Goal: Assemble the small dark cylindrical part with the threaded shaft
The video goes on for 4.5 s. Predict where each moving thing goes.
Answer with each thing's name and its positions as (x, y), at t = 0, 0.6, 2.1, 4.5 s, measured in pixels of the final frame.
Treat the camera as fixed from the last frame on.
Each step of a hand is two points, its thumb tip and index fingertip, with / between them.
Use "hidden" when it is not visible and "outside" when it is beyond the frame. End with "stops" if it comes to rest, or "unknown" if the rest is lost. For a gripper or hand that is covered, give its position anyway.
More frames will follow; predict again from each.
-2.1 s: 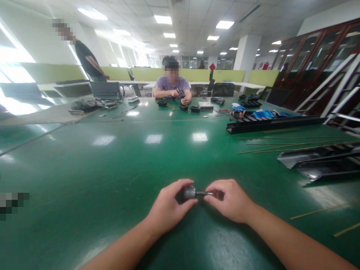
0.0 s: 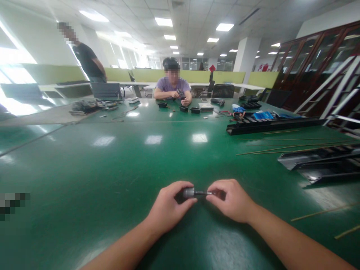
left hand: (194, 200)/(193, 188) (194, 199)/(193, 188) (192, 198)/(193, 187) (167, 216)/(168, 200)
right hand: (208, 197)/(208, 198) (209, 197)/(209, 198) (211, 197)/(212, 198) (205, 171)/(205, 184)

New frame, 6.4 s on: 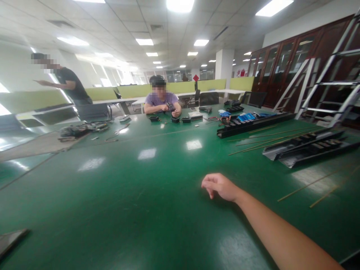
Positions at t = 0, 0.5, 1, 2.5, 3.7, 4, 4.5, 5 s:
dark cylindrical motor with threaded shaft: hidden hidden (122, 207) (188, 199) (189, 200) stops
right hand: (202, 184)/(204, 188) (200, 188)/(203, 190) (200, 192)/(202, 191) (201, 201)/(194, 195) (199, 204)/(194, 199) (199, 203)/(194, 201) stops

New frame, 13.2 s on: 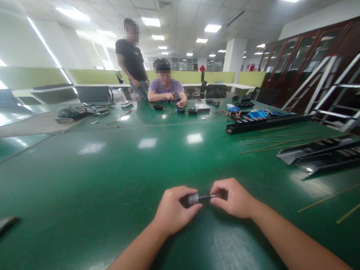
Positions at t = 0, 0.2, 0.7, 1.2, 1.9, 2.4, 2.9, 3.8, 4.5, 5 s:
dark cylindrical motor with threaded shaft: (195, 199) (195, 199) (194, 198) (194, 197) (193, 196) (194, 196) (194, 196) (187, 189) hidden hidden
small dark nut: hidden hidden hidden hidden (215, 194) (216, 194) (216, 193) (216, 195) (213, 197) (211, 203)
left hand: (200, 204)/(199, 195) (200, 205)/(200, 195) (199, 204)/(199, 194) (199, 203)/(198, 193) (199, 203)/(198, 192) (199, 203)/(197, 192) (199, 203)/(198, 193) (195, 192)/(191, 185) unknown
right hand: (212, 200)/(213, 201) (213, 201)/(213, 201) (213, 200)/(214, 200) (214, 199)/(214, 199) (214, 199)/(215, 199) (214, 199)/(215, 199) (215, 199)/(215, 198) (214, 201)/(215, 199) (212, 204)/(211, 200) (210, 212)/(209, 207)

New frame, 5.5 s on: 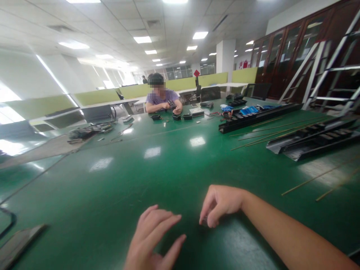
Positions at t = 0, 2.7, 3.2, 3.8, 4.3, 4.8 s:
dark cylindrical motor with threaded shaft: hidden hidden hidden (164, 196) (188, 196) (190, 199)
right hand: (209, 230)/(199, 223) (206, 219)/(195, 207) (205, 219)/(195, 207) (204, 202)/(199, 193) (202, 205)/(195, 189) (202, 207)/(196, 199)

